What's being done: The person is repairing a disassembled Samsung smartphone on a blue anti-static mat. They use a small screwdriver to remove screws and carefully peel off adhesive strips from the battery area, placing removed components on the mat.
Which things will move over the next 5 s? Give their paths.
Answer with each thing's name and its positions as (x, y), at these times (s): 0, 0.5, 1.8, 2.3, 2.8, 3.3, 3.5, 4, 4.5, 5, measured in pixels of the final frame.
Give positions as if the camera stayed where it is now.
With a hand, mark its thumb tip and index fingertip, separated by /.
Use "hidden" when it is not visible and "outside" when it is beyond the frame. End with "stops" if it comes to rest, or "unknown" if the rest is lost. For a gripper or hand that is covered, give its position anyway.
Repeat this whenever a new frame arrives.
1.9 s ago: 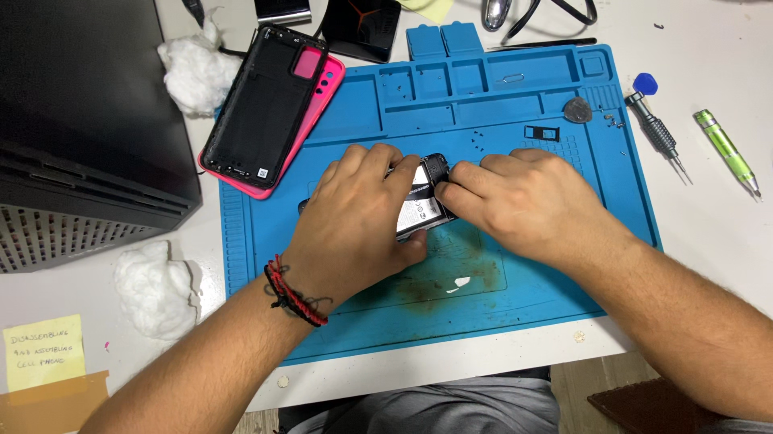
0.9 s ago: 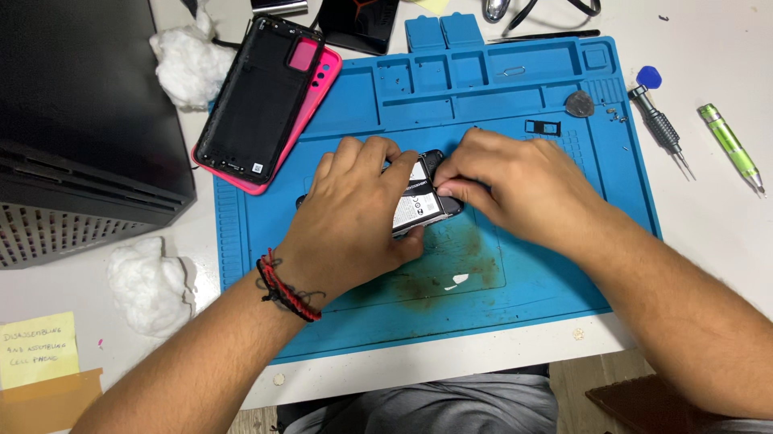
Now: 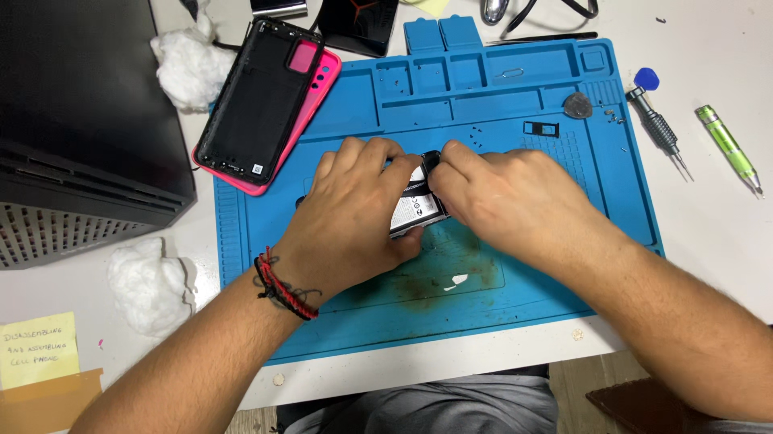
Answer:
left hand: (414, 237)/(417, 171) (414, 236)/(417, 168) (416, 234)/(422, 168) (416, 233)/(419, 168) (444, 184)/(442, 183) (444, 180)/(447, 178) (447, 184)/(449, 176) (445, 180)/(442, 177) (437, 177)/(435, 180) (443, 183)/(443, 190)
right hand: (465, 183)/(460, 187) (446, 188)/(451, 187) (456, 193)/(456, 185) (470, 187)/(474, 185) (450, 171)/(459, 167) (453, 167)/(467, 166) (453, 163)/(478, 170) (454, 162)/(464, 168) (445, 167)/(449, 166) (451, 174)/(461, 180)

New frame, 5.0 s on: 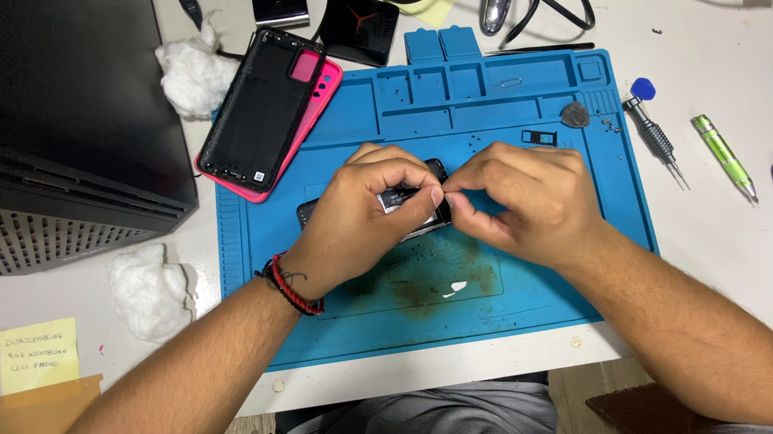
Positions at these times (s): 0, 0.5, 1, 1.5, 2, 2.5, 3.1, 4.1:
left hand: (439, 193)/(440, 200) (420, 175)/(418, 175) (416, 172)/(409, 175) (415, 174)/(408, 177) (415, 175)/(408, 179) (415, 176)/(408, 181) (415, 182)/(413, 189) (430, 178)/(437, 182)
right hand: (448, 184)/(457, 190) (456, 180)/(456, 187) (453, 188)/(466, 208) (468, 204)/(458, 208) (472, 223)/(450, 209) (455, 208)/(460, 202) (462, 214)/(462, 204) (447, 194)/(446, 188)

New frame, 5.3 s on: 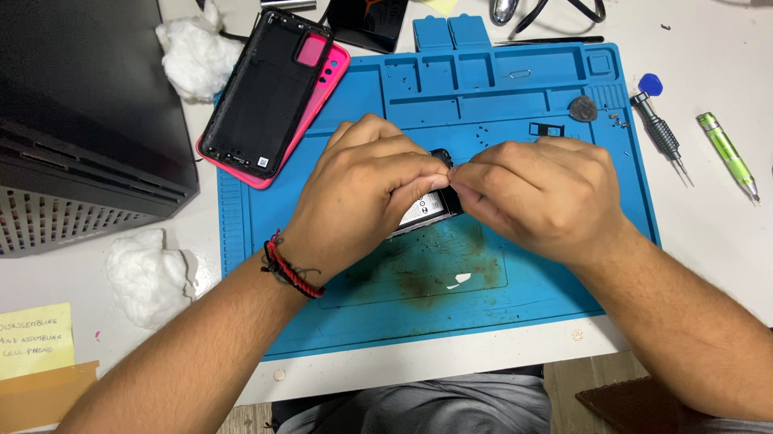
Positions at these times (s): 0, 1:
left hand: (444, 183)/(446, 176) (419, 164)/(406, 176)
right hand: (453, 174)/(462, 175) (468, 189)/(467, 194)

